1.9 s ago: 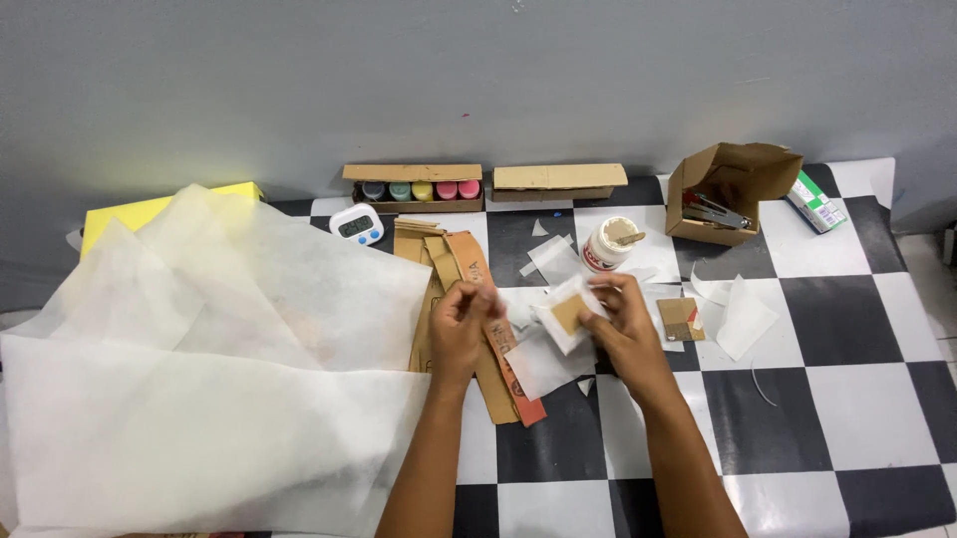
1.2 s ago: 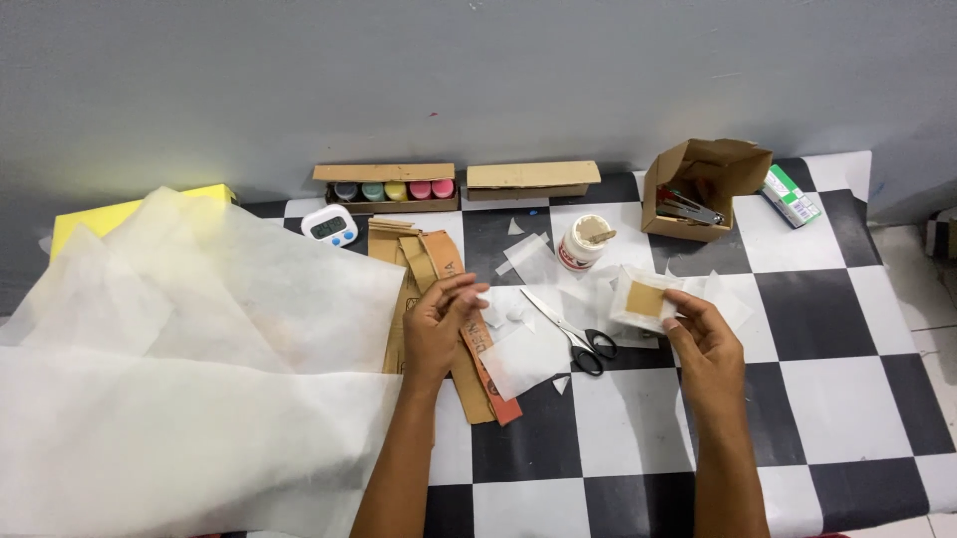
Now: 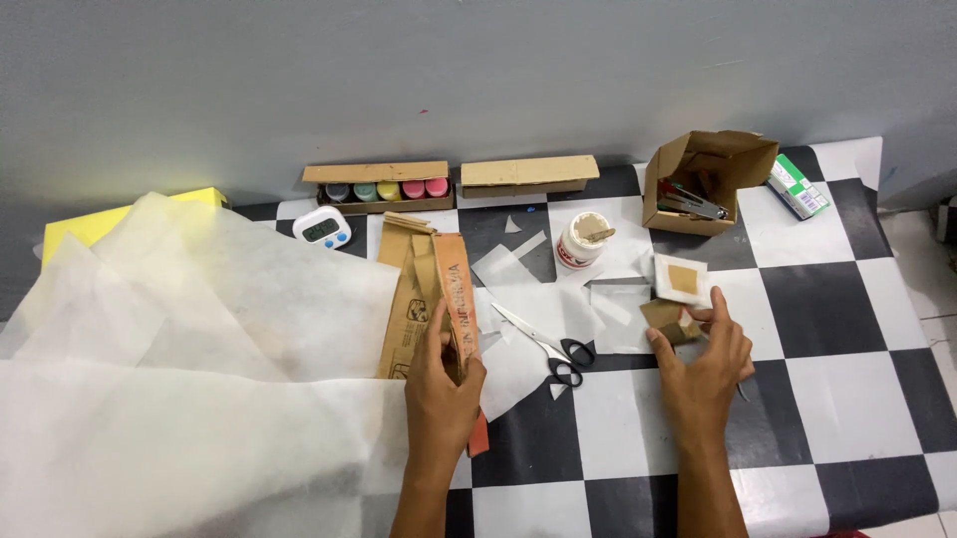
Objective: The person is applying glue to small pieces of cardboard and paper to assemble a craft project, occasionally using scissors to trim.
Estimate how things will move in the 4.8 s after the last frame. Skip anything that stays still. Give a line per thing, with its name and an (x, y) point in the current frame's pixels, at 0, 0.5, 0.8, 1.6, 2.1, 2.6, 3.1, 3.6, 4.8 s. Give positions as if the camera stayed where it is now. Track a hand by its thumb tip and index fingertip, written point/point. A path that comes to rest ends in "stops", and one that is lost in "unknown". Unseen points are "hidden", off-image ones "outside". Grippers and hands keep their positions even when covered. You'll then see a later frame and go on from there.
brown cardboard square with red corner: (670, 320) (616, 339) (552, 337) (466, 284) (464, 281) (505, 295) (493, 293) (516, 310) (639, 318)
small white paper square: (721, 315) (721, 315) (721, 315) (616, 321) (623, 320) (575, 309) (500, 285) (501, 282) (500, 297)
orange printed cardboard strip: (465, 335) (462, 314) (445, 303) stops
left hand: (471, 359)/(440, 302) (520, 358)/(493, 317) (559, 350)/(550, 311) (442, 287)/(461, 267) (443, 287)/(461, 264) (483, 296)/(497, 274) (451, 287)/(490, 275) (490, 306)/(476, 267) (500, 308)/(469, 257)
right hand: (651, 334)/(716, 291) (638, 356)/(629, 350) (566, 387)/(572, 341) (655, 344)/(664, 325) (663, 330)/(675, 310) (604, 337)/(615, 300) (523, 299)/(536, 268) (524, 304)/(533, 285) (634, 336)/(648, 342)

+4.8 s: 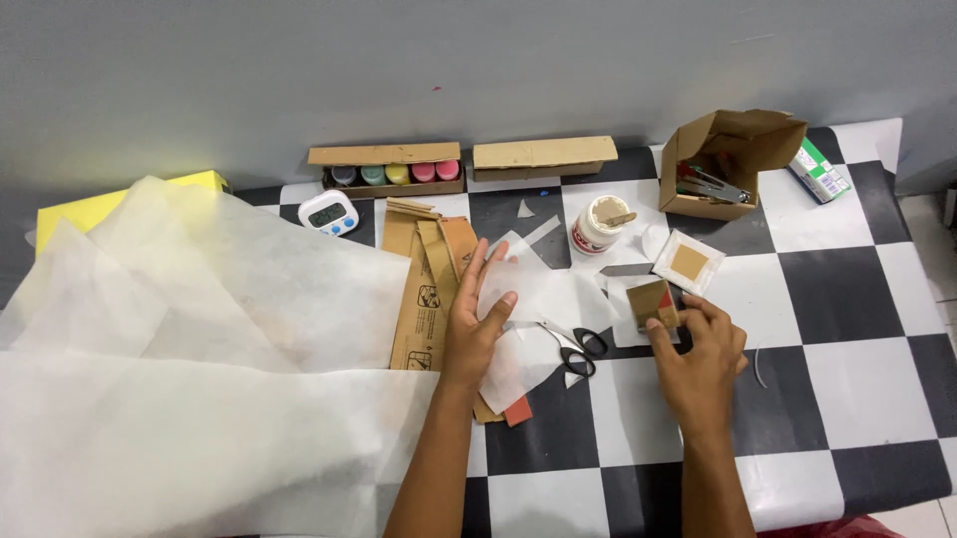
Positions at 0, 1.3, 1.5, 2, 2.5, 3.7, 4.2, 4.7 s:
brown cardboard square with red corner: (652, 305) (559, 298) (541, 293) (553, 304) hidden (516, 286) (529, 302) (523, 295)
small white paper square: (519, 284) (555, 368) (555, 368) (555, 368) (555, 368) (540, 315) (543, 303) (522, 291)
translucent white paper scrap: (624, 314) (623, 316) (623, 317) (622, 355) (556, 320) (633, 306) stops
left hand: (514, 295)/(481, 242) (550, 313)/(546, 314) (529, 302)/(528, 298) (538, 307)/(540, 309) (528, 303)/(547, 298) (527, 291)/(516, 296) (530, 304)/(507, 304) (523, 286)/(519, 290)
right hand: (649, 323)/(662, 329) (609, 309)/(595, 300) (630, 327)/(630, 278) (644, 319)/(646, 272) (562, 294)/(571, 262) (564, 313)/(571, 307) (556, 301)/(556, 305) (534, 289)/(537, 292)

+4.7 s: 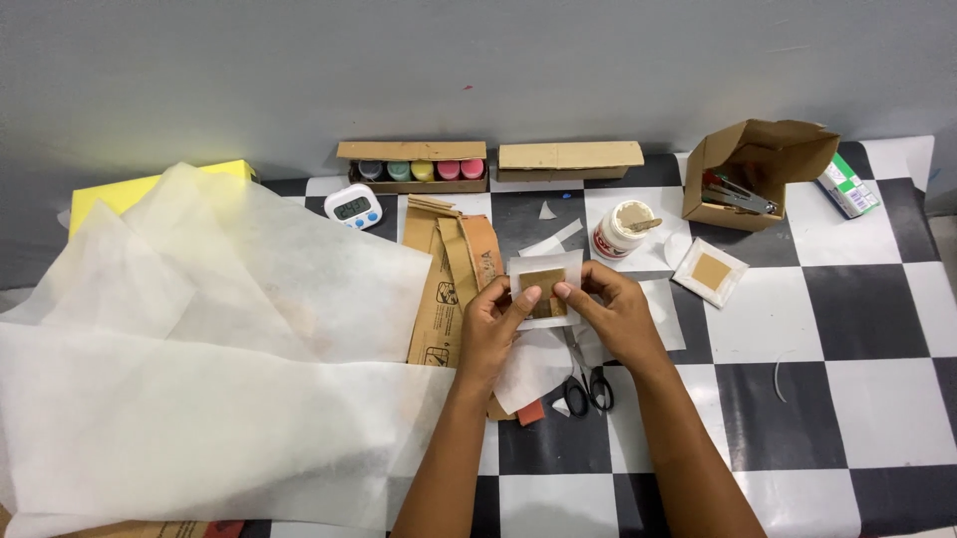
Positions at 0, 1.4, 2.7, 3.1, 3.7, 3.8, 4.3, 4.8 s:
brown cardboard square with red corner: (543, 293) (543, 296) (514, 274) stops
small white paper square: (546, 287) (546, 288) (517, 269) (511, 269) stops
wooden glue applicator stick: (646, 224) hidden (641, 205) (681, 197) (543, 239) (545, 238) (530, 243) (531, 246)
left hand: (544, 283)/(540, 287) (551, 292)/(549, 287) (511, 272)/(509, 268) (512, 272)/(514, 275) (511, 271)/(511, 264) stops
right hand: (554, 287)/(557, 291) (556, 292)/(557, 298) (649, 205)/(645, 196) (724, 187)/(719, 179) (582, 230)/(580, 219) (586, 226)/(583, 216) (574, 238)/(568, 228) (574, 246)/(567, 231)

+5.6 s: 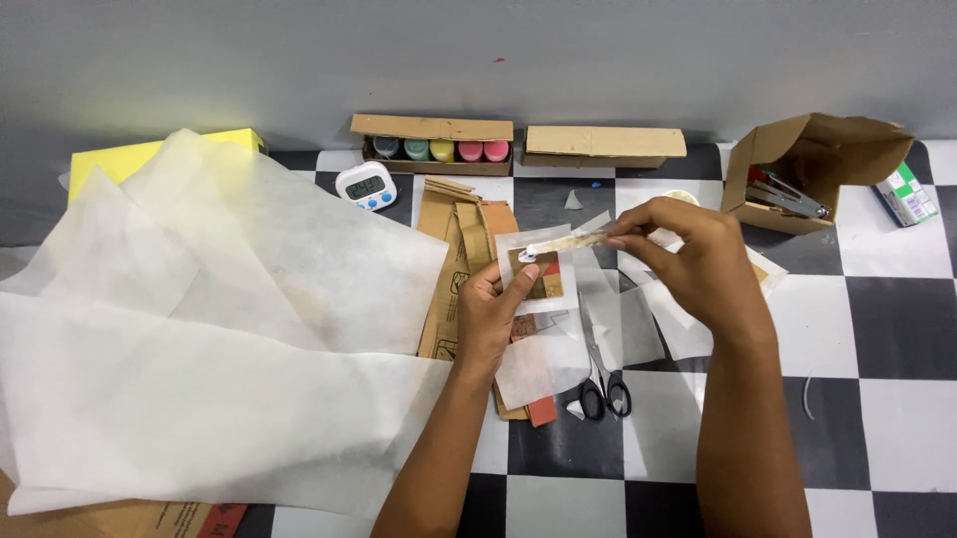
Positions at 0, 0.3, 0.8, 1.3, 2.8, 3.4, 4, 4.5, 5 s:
wooden glue applicator stick: (571, 244) (570, 242) (561, 248) (558, 245) (582, 244) (591, 240) (590, 243) (587, 243) (598, 242)
right hand: (617, 242)/(612, 233) (618, 242)/(614, 234) (606, 246)/(605, 242) (603, 245)/(603, 241) (629, 245)/(625, 235) (637, 242)/(633, 233) (636, 243)/(633, 233) (631, 236)/(628, 235) (640, 235)/(639, 233)

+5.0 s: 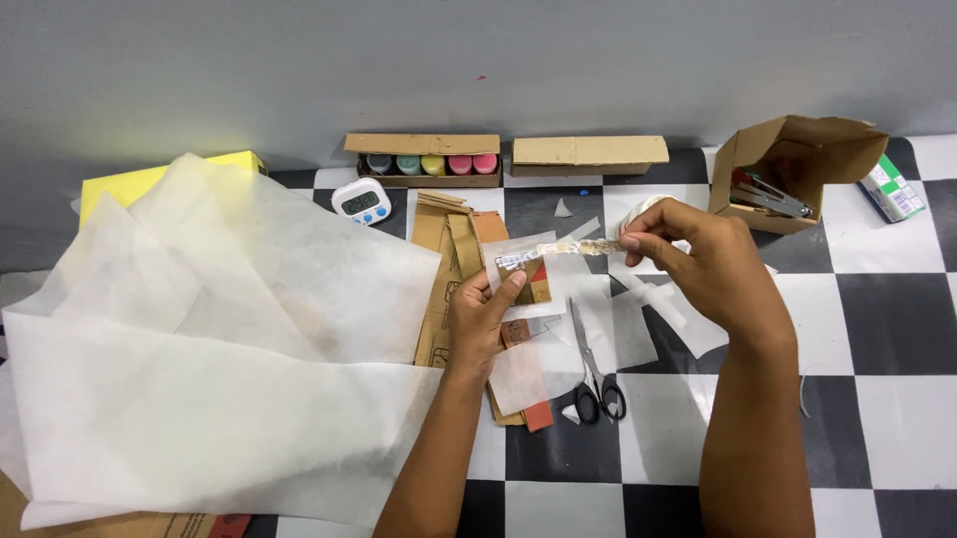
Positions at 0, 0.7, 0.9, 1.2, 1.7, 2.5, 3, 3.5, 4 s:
wooden glue applicator stick: (583, 247) (631, 213) (698, 215) (681, 217) (662, 214) (684, 204) (677, 238) (548, 281) (544, 282)
right hand: (623, 239)/(623, 237) (677, 228)/(680, 217) (735, 216)/(743, 202) (692, 219)/(699, 210) (666, 208)/(678, 205) (702, 197)/(714, 189) (735, 219)/(736, 207) (594, 275)/(586, 262) (588, 279)/(579, 266)

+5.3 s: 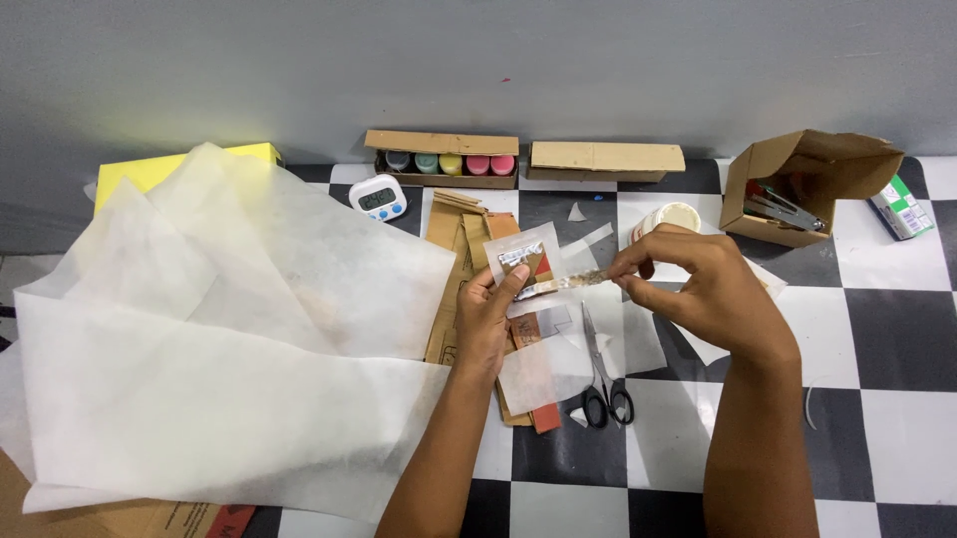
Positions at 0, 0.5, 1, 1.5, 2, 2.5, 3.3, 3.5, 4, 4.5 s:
brown cardboard square with red corner: (526, 267) (528, 267) (525, 268) (526, 270) (525, 270) (526, 271) (527, 270) (527, 270) (530, 274) (549, 285)
small white paper square: (528, 265) (530, 264) (526, 265) (527, 267) (526, 267) (528, 268) (529, 267) (529, 267) (532, 271) (551, 282)
wooden glue applicator stick: (565, 282) (566, 282) (562, 285) (573, 283) (588, 279) (590, 279) (588, 279) (589, 281) (698, 230) (720, 220)
left hand: (525, 269)/(526, 258) (529, 266)/(526, 257) (527, 266)/(527, 256) (524, 269)/(524, 256) (522, 269)/(524, 258) (523, 269)/(525, 258) (526, 269)/(526, 258) (525, 269)/(525, 257) (530, 271)/(532, 261) (550, 281)/(553, 279)
right hand: (619, 281)/(608, 281) (618, 286)/(610, 278) (616, 286)/(605, 281) (624, 281)/(613, 281) (637, 277)/(631, 277) (639, 279)/(633, 278) (636, 278)/(630, 279) (638, 279)/(633, 280) (751, 241)/(742, 228) (770, 209)/(762, 211)

